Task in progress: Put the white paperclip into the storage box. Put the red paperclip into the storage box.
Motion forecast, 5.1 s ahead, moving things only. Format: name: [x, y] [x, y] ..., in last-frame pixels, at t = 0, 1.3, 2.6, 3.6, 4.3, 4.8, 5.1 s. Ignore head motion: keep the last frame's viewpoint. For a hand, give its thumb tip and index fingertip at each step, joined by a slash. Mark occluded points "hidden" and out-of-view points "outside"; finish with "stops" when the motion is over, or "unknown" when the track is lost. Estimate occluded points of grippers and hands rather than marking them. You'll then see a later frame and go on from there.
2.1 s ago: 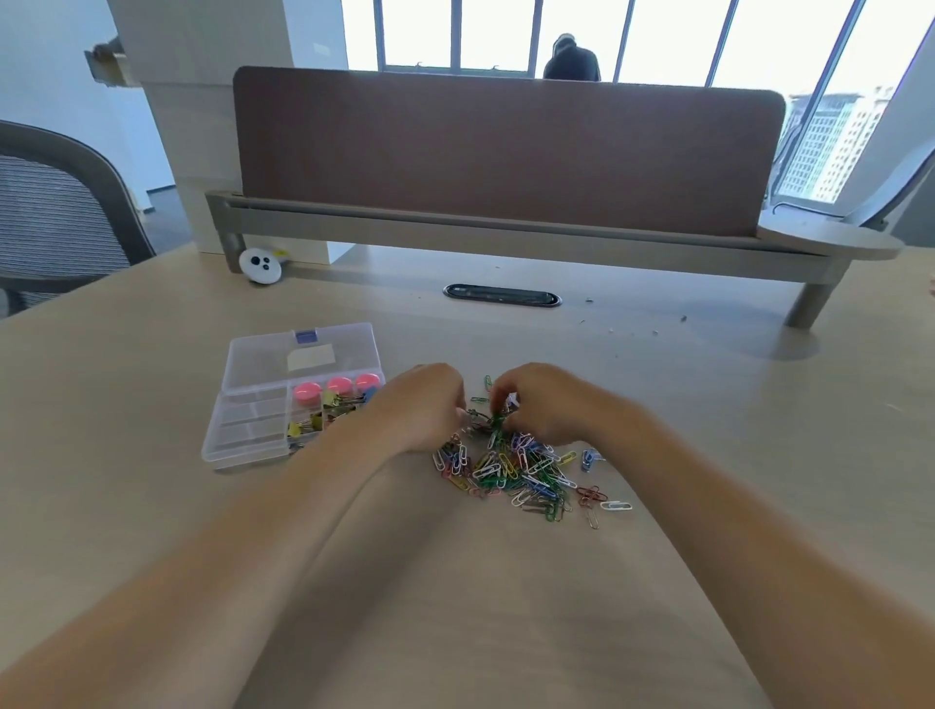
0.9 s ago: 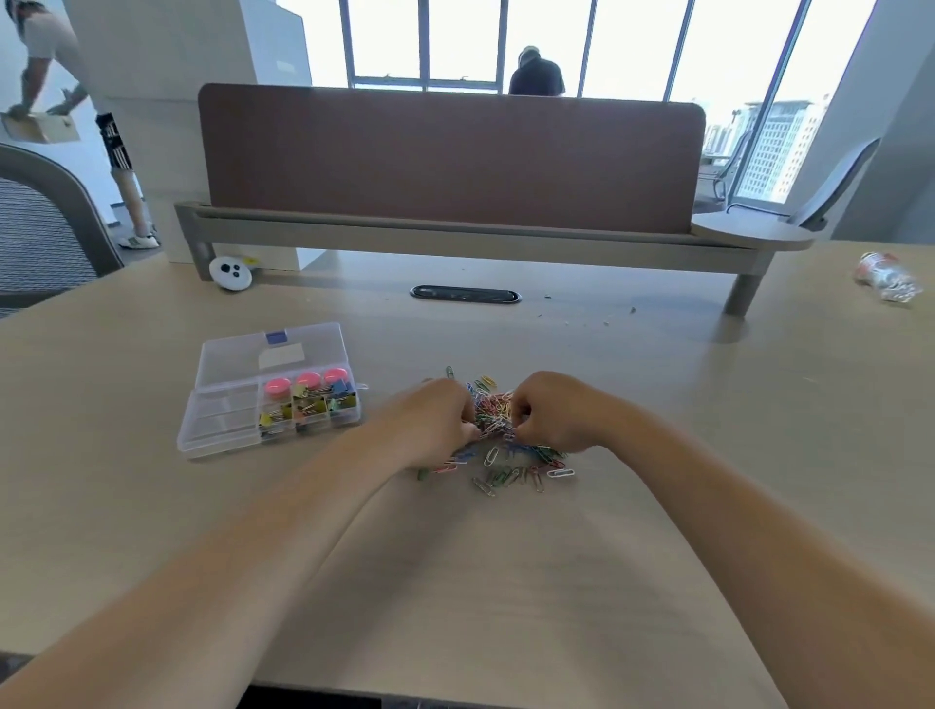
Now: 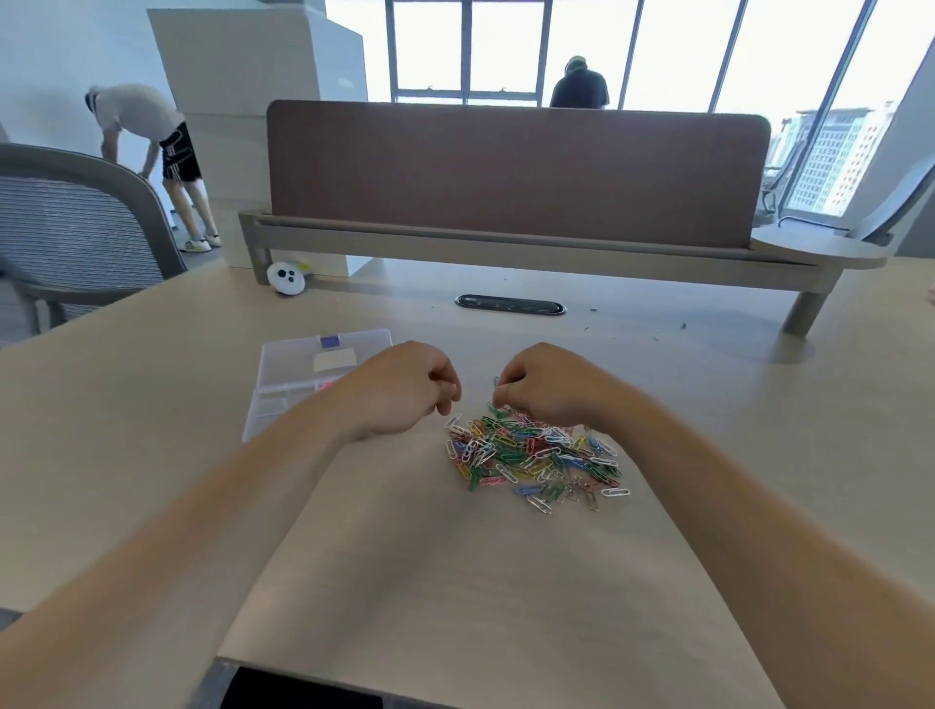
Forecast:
left hand: [452, 384]/[459, 397] [313, 378]/[333, 378] [282, 368]/[308, 368] [283, 367]/[307, 373] [296, 367]/[319, 374] [437, 400]/[443, 394] [525, 438]/[507, 395]
right hand: [489, 389]/[494, 401] [345, 362]/[348, 368] [339, 376]/[311, 373] [331, 378]/[303, 374] [341, 364]/[320, 359] [469, 371]/[454, 372] [553, 393]/[548, 393]

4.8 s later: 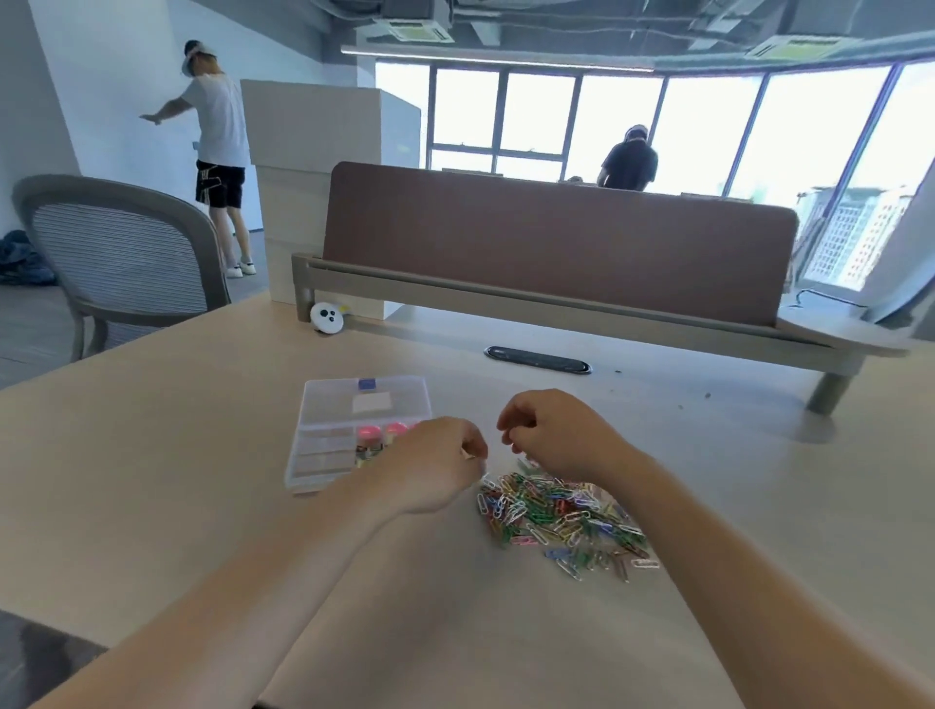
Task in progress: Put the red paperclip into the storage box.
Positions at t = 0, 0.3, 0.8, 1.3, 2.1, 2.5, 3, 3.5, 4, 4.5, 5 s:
pile of colorful paperclips: [558, 517] [569, 508] [586, 520] [569, 514] [598, 526] stops
left hand: [487, 457]/[491, 451] [569, 503]/[550, 456] [610, 493]/[608, 471] [562, 450]/[562, 433] [592, 474]/[607, 464] [588, 476]/[600, 465] [583, 475]/[597, 466] [565, 467]/[580, 453] [387, 419]/[405, 421] [335, 413]/[355, 416] [476, 441]/[483, 444]
right hand: [517, 430]/[501, 430] [597, 459]/[590, 458] [629, 457]/[612, 456] [606, 445]/[591, 448] [636, 487]/[621, 483] [616, 490]/[610, 486] [617, 482]/[617, 484] [587, 471]/[591, 465] [422, 437]/[420, 438] [371, 422]/[372, 423] [499, 436]/[496, 443]

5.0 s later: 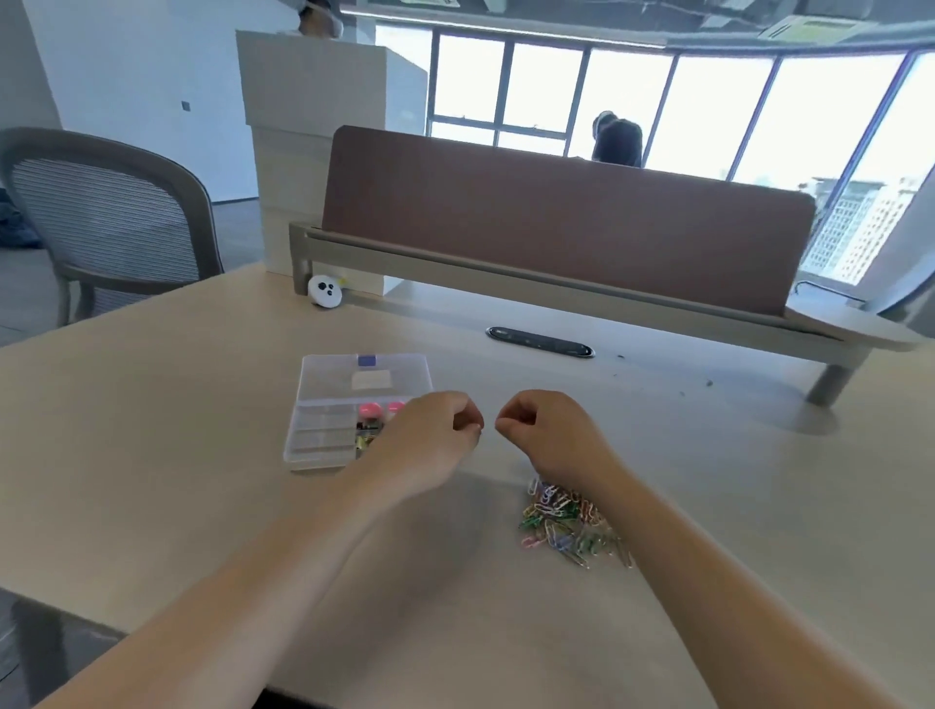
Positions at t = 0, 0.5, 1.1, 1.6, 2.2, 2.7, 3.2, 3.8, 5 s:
pile of colorful paperclips: [570, 522] [593, 507] [596, 508] [605, 516] [590, 502] stops
small bunch of colorful paperclips: hidden hidden hidden hidden [606, 473] [570, 455] [395, 413] [337, 426] [312, 438]
left hand: [482, 422]/[489, 426] [582, 491]/[575, 471] [576, 549]/[563, 467] [577, 487]/[579, 478] [590, 458]/[585, 459] [549, 435]/[542, 437] [373, 394]/[366, 401] [321, 424]/[317, 425] [298, 413]/[301, 416]
right hand: [505, 418]/[501, 425] [607, 478]/[607, 492] [596, 517]/[623, 478] [607, 493]/[598, 479] [615, 469]/[620, 473] [587, 451]/[589, 454] [423, 404]/[426, 409] [359, 406]/[358, 411] [311, 424]/[312, 423]

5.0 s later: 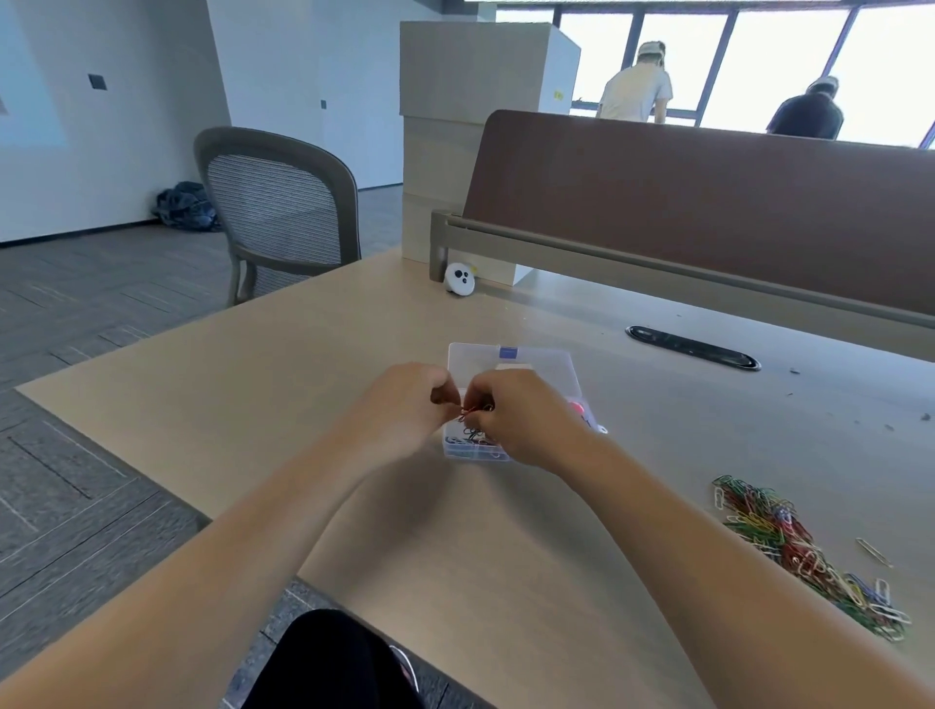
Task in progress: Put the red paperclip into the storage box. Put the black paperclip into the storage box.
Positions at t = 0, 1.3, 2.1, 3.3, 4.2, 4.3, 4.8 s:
pile of colorful paperclips: [789, 544] [789, 544] [789, 544] [790, 557] [788, 561] [786, 565] [791, 575]
left hand: [455, 402]/[456, 406] [468, 423]/[463, 425] [458, 420]/[464, 434] [760, 541]/[773, 524] [780, 559]/[772, 516] [778, 549]/[773, 515] [767, 509]/[764, 504]
right hand: [466, 415]/[465, 414] [491, 415]/[467, 410] [504, 424]/[476, 433] [819, 581]/[810, 527] [807, 573]/[780, 518] [802, 565]/[780, 525] [799, 534]/[790, 515]

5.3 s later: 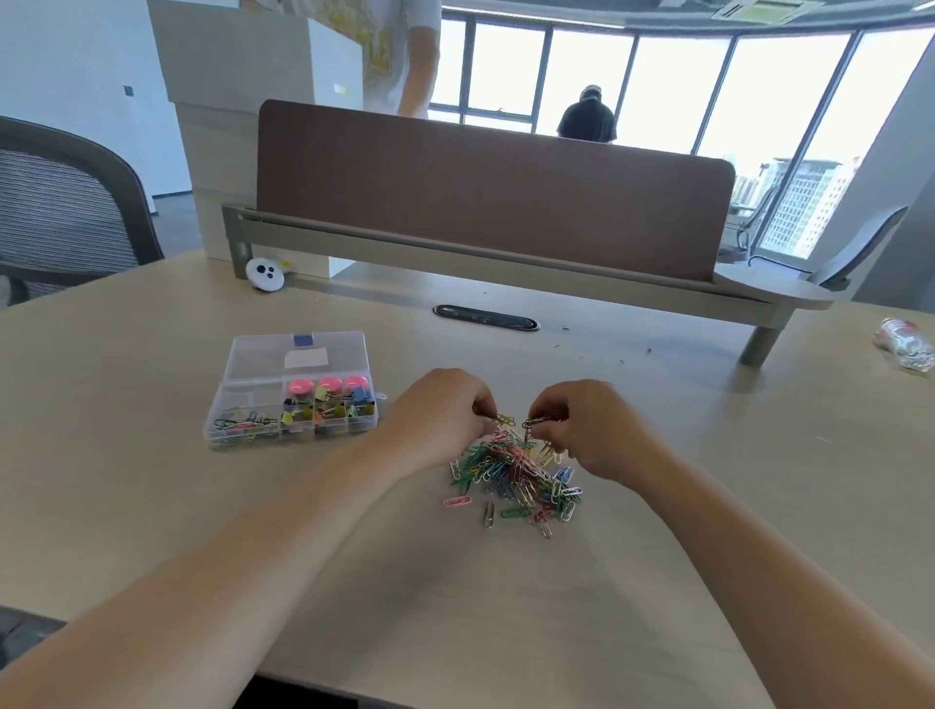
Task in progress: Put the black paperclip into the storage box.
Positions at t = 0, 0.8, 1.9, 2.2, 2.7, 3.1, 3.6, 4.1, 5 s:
small bunch of colorful paperclips: [514, 430] [361, 379] [247, 376] [244, 381] [242, 383] [241, 383] [239, 393] [231, 404] [247, 412]
left hand: [497, 417]/[498, 414] [342, 372]/[344, 376] [238, 377]/[242, 381] [234, 377]/[238, 381] [229, 386]/[235, 387] [234, 394]/[232, 394] [236, 395]/[238, 392] [222, 384]/[240, 385] [236, 382]/[257, 392]
right hand: [530, 426]/[529, 420] [377, 377]/[376, 377] [248, 370]/[245, 369] [249, 378]/[246, 375] [242, 380]/[240, 376] [244, 377]/[240, 371] [254, 388]/[237, 384] [250, 393]/[231, 394] [285, 371]/[264, 389]

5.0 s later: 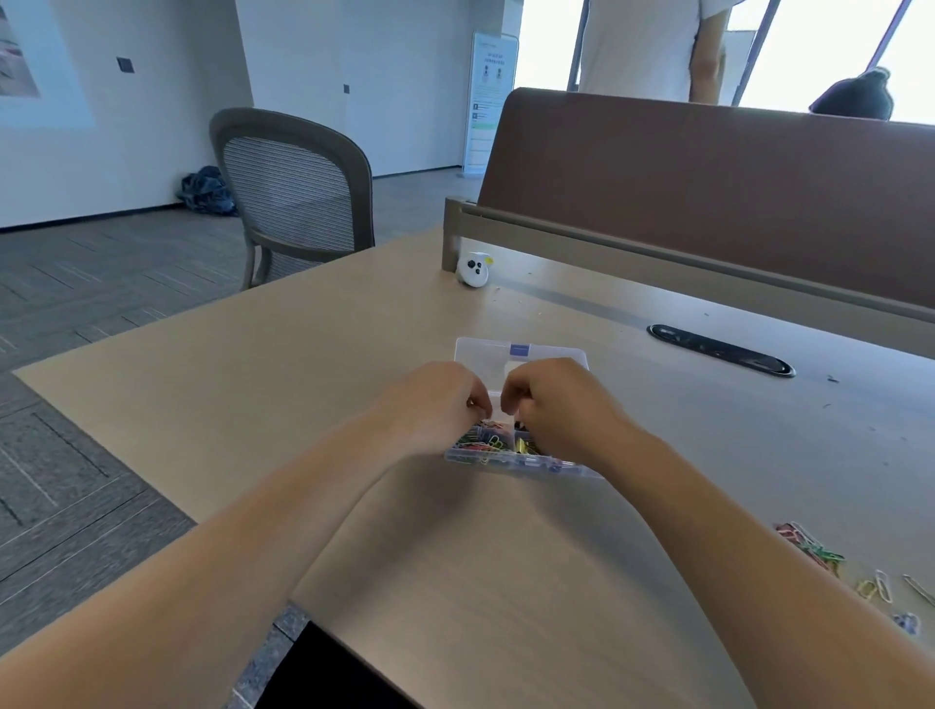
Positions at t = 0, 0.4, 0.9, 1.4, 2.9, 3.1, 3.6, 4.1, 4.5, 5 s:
pile of colorful paperclips: [818, 556] [818, 556] [832, 610] [876, 634] [845, 616] [850, 627] stops
small bunch of dark and red paperclips: hidden hidden hidden hidden hidden [841, 581] [872, 577] [775, 534] [601, 446] [497, 415]
left hand: [477, 397]/[491, 409] [546, 408]/[548, 434] [791, 584]/[758, 531] [834, 549]/[828, 547] [820, 600]/[811, 576] [821, 573]/[819, 572] [855, 554]/[840, 550] [761, 524]/[750, 525] [584, 440]/[578, 445] [477, 414]/[480, 417]
right hand: [527, 394]/[501, 408] [584, 413]/[555, 421] [889, 606]/[884, 599] outside [854, 617]/[823, 559] [875, 599]/[851, 575] [899, 585]/[918, 600] [804, 541]/[804, 545] [627, 437]/[626, 442] [514, 394]/[511, 397]

